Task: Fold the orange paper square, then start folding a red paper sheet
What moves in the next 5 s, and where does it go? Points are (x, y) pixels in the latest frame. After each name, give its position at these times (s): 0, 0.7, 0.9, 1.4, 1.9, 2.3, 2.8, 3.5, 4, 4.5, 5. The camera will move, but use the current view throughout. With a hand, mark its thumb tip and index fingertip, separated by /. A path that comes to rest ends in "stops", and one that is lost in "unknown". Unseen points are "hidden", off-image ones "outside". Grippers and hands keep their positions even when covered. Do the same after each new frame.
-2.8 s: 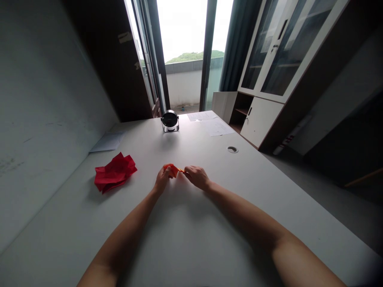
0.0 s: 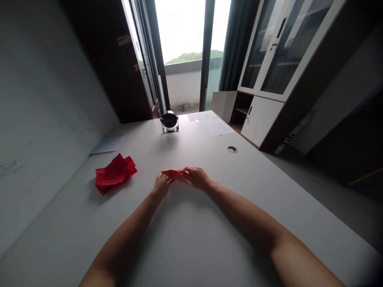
left hand: (172, 171)/(172, 172) (176, 173)/(172, 162) (176, 173)/(172, 163) (171, 170)/(175, 169) (169, 169)/(173, 169) (170, 169)/(174, 170) (171, 170)/(175, 171) (170, 170)/(175, 172) (178, 173)/(172, 167) (181, 177)/(173, 164) (173, 171)/(169, 163)

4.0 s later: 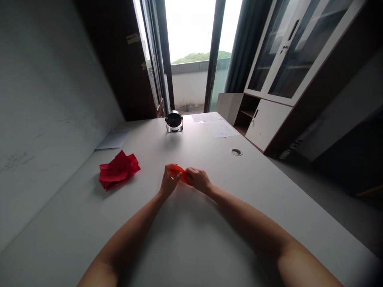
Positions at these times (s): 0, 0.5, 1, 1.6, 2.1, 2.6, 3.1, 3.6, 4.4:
right hand: (186, 175)/(187, 176) (187, 173)/(188, 175) (187, 175)/(187, 176) (188, 173)/(187, 171) (188, 173)/(189, 175) (192, 173)/(188, 168) (191, 174)/(186, 169) (191, 170)/(188, 168) (190, 169)/(189, 170)

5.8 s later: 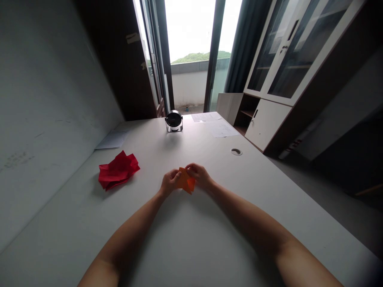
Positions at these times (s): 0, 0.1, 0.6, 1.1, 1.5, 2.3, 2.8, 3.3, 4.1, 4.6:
folded orange paper: (186, 180) (186, 182) (183, 182) (181, 178) (181, 179) (182, 166) (182, 170) (184, 171) (184, 172) (182, 179)
left hand: (182, 173)/(183, 174) (182, 173)/(183, 174) (179, 171)/(180, 176) (174, 169)/(175, 172) (176, 169)/(176, 173) (172, 168)/(173, 170) (179, 172)/(178, 168) (180, 173)/(181, 168) (181, 173)/(180, 167) (182, 173)/(182, 174)

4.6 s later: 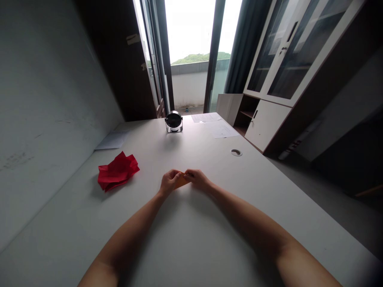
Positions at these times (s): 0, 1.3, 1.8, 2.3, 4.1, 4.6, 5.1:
folded orange paper: (182, 180) (178, 175) (179, 173) (181, 175) (188, 175) (185, 179) (182, 178)
left hand: (181, 174)/(181, 175) (173, 168)/(174, 171) (173, 169)/(173, 170) (175, 170)/(176, 171) (182, 174)/(184, 178) (181, 173)/(182, 177) (178, 171)/(179, 173)

